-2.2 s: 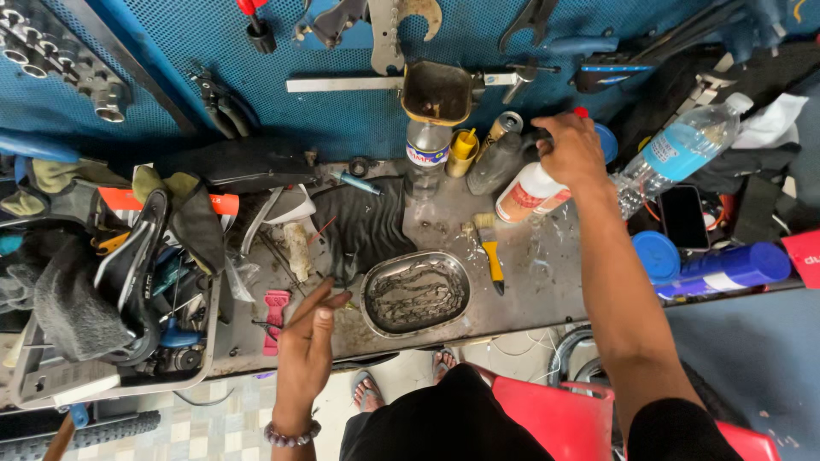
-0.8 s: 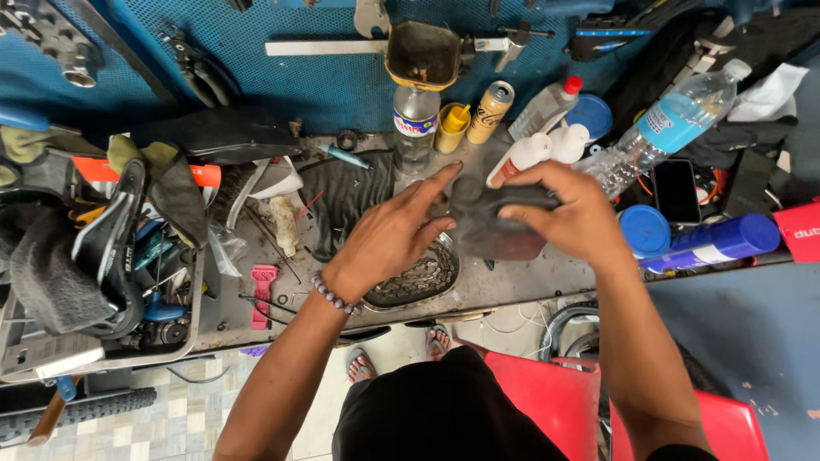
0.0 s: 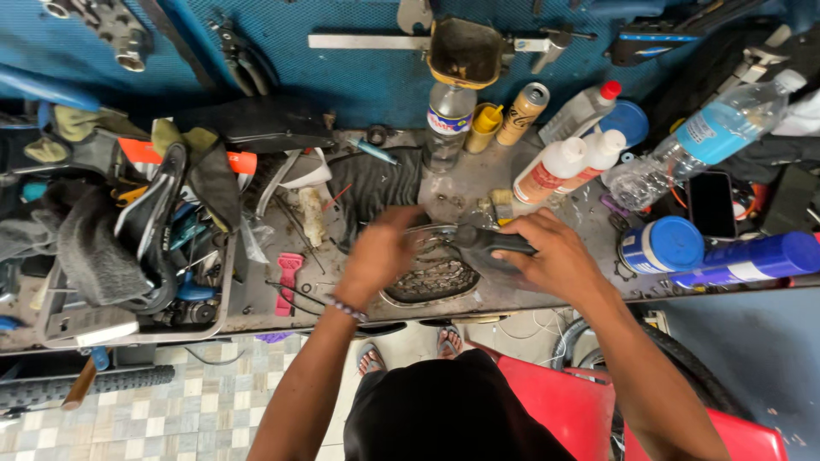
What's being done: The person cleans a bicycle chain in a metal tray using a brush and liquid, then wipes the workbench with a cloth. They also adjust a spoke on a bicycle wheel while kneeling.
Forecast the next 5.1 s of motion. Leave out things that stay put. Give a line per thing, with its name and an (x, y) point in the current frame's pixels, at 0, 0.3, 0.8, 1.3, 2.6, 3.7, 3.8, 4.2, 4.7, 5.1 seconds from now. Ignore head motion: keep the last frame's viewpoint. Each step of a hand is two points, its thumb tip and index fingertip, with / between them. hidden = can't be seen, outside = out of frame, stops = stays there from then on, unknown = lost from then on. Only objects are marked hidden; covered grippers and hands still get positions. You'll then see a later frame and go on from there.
dark plastic jug: (497, 254) (504, 258) (493, 257) (493, 254) (484, 259) (471, 263) (471, 263) (472, 261) stops
dark jug cap: (466, 236) (466, 236) (466, 236) (466, 236) (449, 249) (367, 253) (366, 254) (362, 256) (365, 254) (384, 242)
left hand: (422, 235)/(419, 209) (337, 246)/(329, 246) (338, 249)/(325, 245) (351, 252)/(347, 253) (458, 262)/(454, 232) (378, 253)/(356, 246) (378, 256)/(355, 249) (373, 258)/(352, 254) (378, 255)/(355, 246) (398, 251)/(375, 230)
right hand: (496, 257)/(503, 232) (505, 258)/(513, 233) (494, 258)/(499, 232) (494, 255)/(500, 231) (481, 263)/(485, 241) (474, 270)/(475, 248) (472, 269)/(471, 246) (476, 267)/(471, 243) (476, 267)/(474, 243) (475, 261)/(477, 237)

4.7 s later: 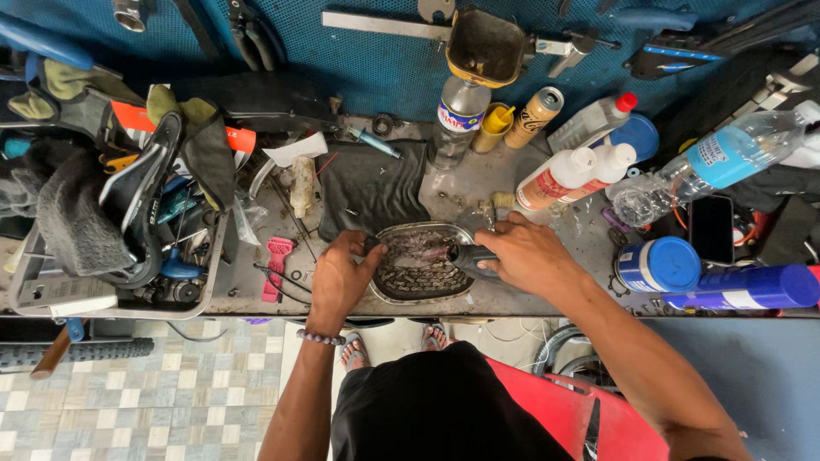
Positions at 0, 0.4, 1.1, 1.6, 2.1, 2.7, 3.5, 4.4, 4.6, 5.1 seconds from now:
dark plastic jug: (479, 260) (481, 257) (485, 242) (489, 233) (480, 225) (478, 211) (493, 172) stops
dark jug cap: (370, 245) (390, 235) (461, 228) (465, 213) (449, 208) (452, 190) (482, 153) stops
oval metal tray with chain: (420, 262) (420, 262) (420, 262) (420, 262) (420, 262) (420, 262) (420, 262) (420, 262) (415, 269) (390, 266)
left hand: (383, 247)/(360, 236) (404, 245)/(382, 222) (468, 248)/(484, 209) (468, 243)/(477, 194) (469, 229)/(459, 195) (439, 220)/(446, 181) (216, 194)/(204, 187) (346, 277)/(342, 262) (338, 278)/(338, 278) (287, 281)/(287, 278)
right hand: (483, 268)/(483, 244) (484, 263)/(487, 239) (494, 250)/(500, 225) (495, 236)/(502, 211) (490, 239)/(495, 215) (482, 220)/(491, 194) (486, 176)/(511, 126) (457, 306)/(457, 278) (455, 309)/(453, 285) (429, 307)/(428, 298)

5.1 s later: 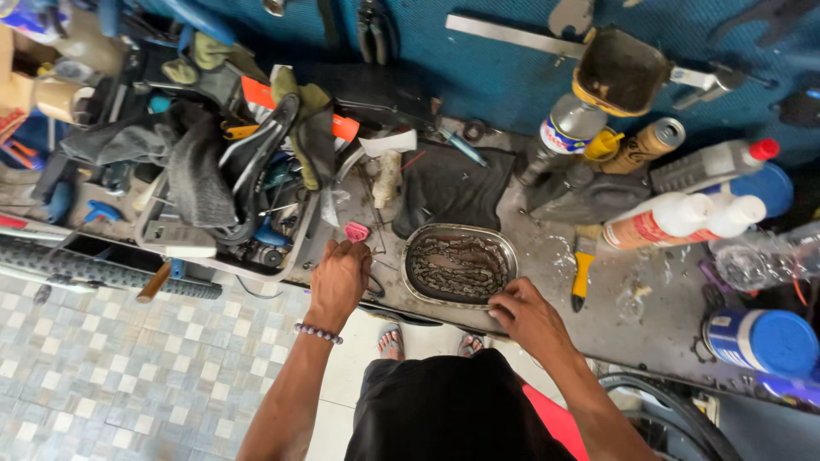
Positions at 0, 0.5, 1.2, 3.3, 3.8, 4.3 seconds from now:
oval metal tray with chain: (459, 265) (440, 258) (432, 245) stops
dark olive cloth: (311, 132) (311, 132) (312, 134) (324, 42) (529, 280) (478, 310)
left hand: (366, 258)/(366, 255) (298, 194)/(284, 187) (291, 90)/(257, 107) (307, 82)/(297, 85) (501, 240)/(485, 245) (453, 301)/(438, 307)
right hand: (493, 314)/(493, 304) (466, 299)/(464, 280) (403, 247)/(408, 216) (467, 266)/(465, 250) (633, 272)/(666, 273) (610, 285)/(638, 275)

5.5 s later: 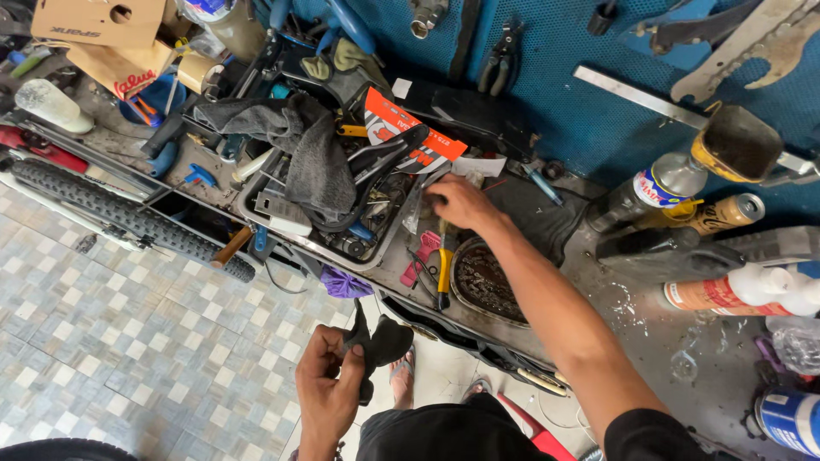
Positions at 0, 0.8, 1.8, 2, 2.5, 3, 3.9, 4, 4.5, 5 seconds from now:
dark plastic jug: (653, 256) (653, 256) (653, 256) (653, 256) (653, 256) (653, 256) (646, 252) (647, 240) (556, 204) (567, 230)
dark olive cloth: (378, 346) (400, 328) (626, 341) (566, 329) (654, 354) (604, 276) (555, 300) (554, 288) (620, 243) (599, 240)
left hand: (357, 347)/(350, 353) (384, 333)/(379, 338) (589, 283)/(599, 286) (565, 291)/(574, 293) (560, 302)/(567, 305) (564, 299)/(567, 295) (625, 259)/(630, 214) (623, 254)/(623, 209) (540, 232)/(517, 191) (554, 255)/(527, 223)
right hand: (443, 205)/(430, 192) (431, 201)/(445, 175) (638, 359)/(620, 341) (555, 339)/(567, 330) (663, 359)/(680, 363) (568, 288)/(579, 274) (569, 301)/(562, 281) (561, 281)/(559, 270) (620, 259)/(626, 241) (601, 258)/(606, 236)

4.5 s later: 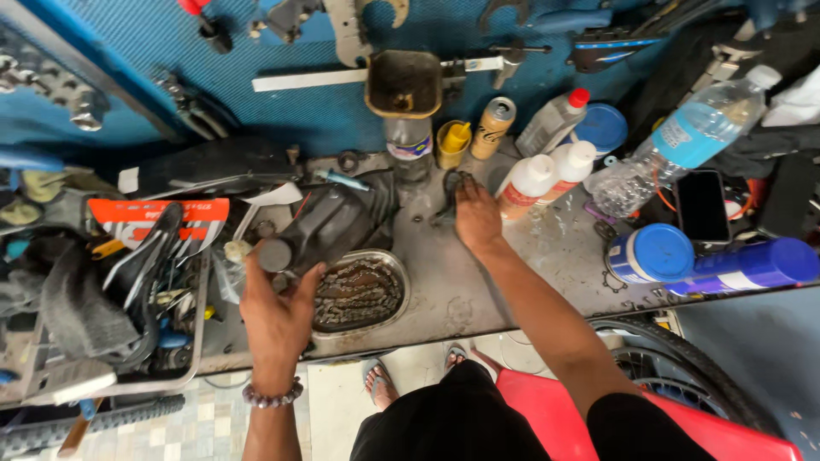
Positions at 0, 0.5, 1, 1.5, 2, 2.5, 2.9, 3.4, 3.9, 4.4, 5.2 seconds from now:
dark plastic jug: (323, 228) (358, 237) (436, 204) (435, 189) (448, 190) stops
dark olive cloth: (452, 192) (436, 199) (482, 213) (560, 230) (532, 241) (530, 235) (508, 168) (527, 212) (556, 231) (535, 165) (544, 193)
white bottle with orange label: (525, 186) (525, 186) (525, 186) (525, 186) (525, 186) (510, 159) (497, 153) (480, 157) stops
white bottle with orange label: (566, 169) (566, 169) (566, 169) (566, 169) (566, 169) (566, 169) (566, 169) (579, 159) (557, 140) (528, 145) (525, 145)
left hand: (321, 263)/(275, 240) (357, 269)/(318, 253) (424, 233)/(394, 203) (430, 207)/(402, 177) (554, 202)/(544, 133) (522, 175)/(504, 133) (507, 165)/(492, 130) (576, 173)/(576, 113) (568, 160)/(572, 113) (537, 157)/(536, 123) (536, 151)/(534, 120)
right hand: (459, 206)/(456, 188) (447, 213)/(440, 192) (472, 235)/(471, 212) (563, 259)/(566, 226) (545, 273)/(537, 243) (548, 260)/(534, 233) (502, 183)/(501, 166) (524, 232)/(518, 207) (562, 260)/(554, 233) (530, 176)/(524, 165) (558, 214)/(548, 190)

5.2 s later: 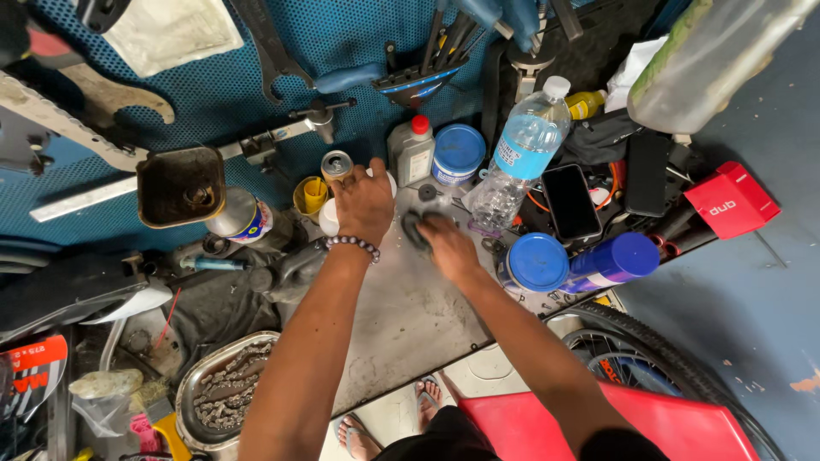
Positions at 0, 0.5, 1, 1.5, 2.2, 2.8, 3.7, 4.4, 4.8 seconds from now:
dark olive cloth: (416, 229) (429, 295) (455, 257) (353, 368) (355, 361) (457, 287) (323, 389) (482, 287) (519, 276)
white bottle with orange label: (384, 187) (383, 185) (387, 184) (390, 189) (382, 196) (376, 201) stops
left hand: (387, 196)/(372, 168) (388, 199)/(370, 167) (392, 201)/(373, 169) (396, 206)/(376, 173) (402, 201)/(376, 147) (326, 285)/(313, 270) (226, 375)/(225, 365) (261, 390)/(262, 378) (409, 342)/(412, 331)
right hand: (437, 245)/(420, 225) (445, 316)/(425, 291) (460, 281)/(461, 250) (362, 394)/(361, 378) (376, 380)/(363, 377) (482, 293)/(473, 278) (337, 395)/(330, 384) (499, 280)/(495, 266) (534, 266)/(533, 252)

